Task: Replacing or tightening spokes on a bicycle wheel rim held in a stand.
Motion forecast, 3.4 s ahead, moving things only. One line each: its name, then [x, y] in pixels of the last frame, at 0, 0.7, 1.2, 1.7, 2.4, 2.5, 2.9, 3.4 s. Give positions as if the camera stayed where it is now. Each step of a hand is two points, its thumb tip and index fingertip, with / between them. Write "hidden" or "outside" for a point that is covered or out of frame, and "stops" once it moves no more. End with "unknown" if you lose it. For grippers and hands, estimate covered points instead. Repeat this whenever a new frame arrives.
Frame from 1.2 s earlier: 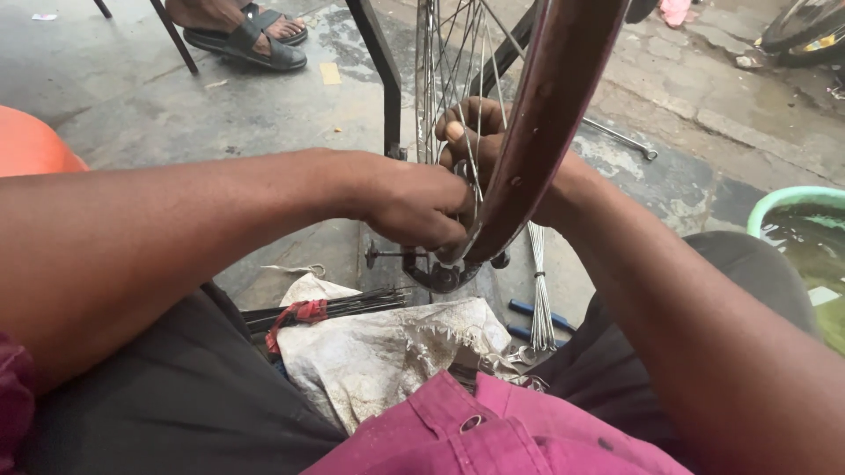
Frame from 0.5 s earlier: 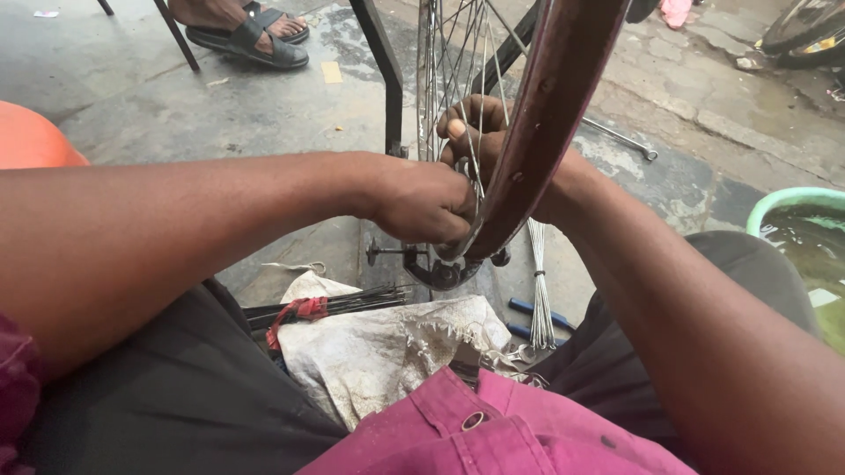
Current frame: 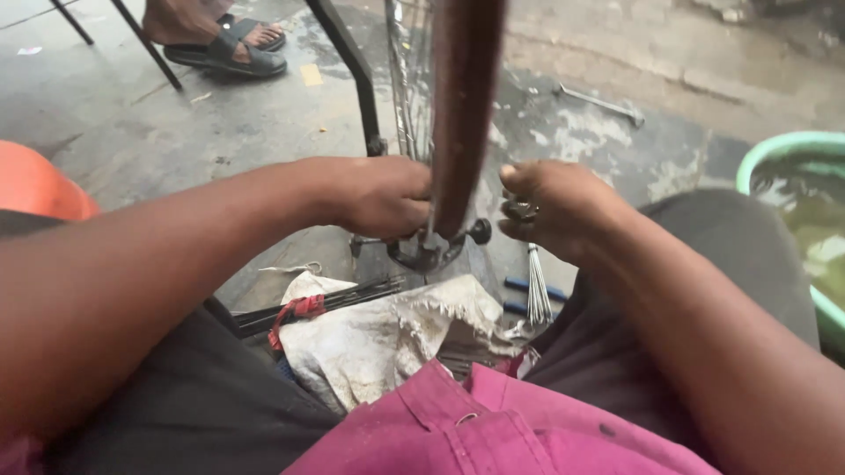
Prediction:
round metal spoke wrench: [519, 210] [522, 160] [574, 138] [481, 208] hidden hidden hidden hidden
bicycle wheel with rusty rim: [456, 112] [422, 120] [430, 127] [440, 138] [435, 134] [435, 133] [440, 133] [441, 136]
left hand: [435, 226]/[438, 235] [436, 207]/[452, 205] [442, 207]/[452, 200] [450, 207]/[455, 202] [449, 202]/[436, 189] [454, 203]/[441, 187] [458, 208]/[443, 189] [453, 194]/[455, 205]
right hand: [501, 175]/[495, 176] [524, 176]/[507, 161] [562, 158]/[546, 120] [496, 188]/[482, 179] [453, 196]/[448, 189] [450, 200]/[447, 190] stops

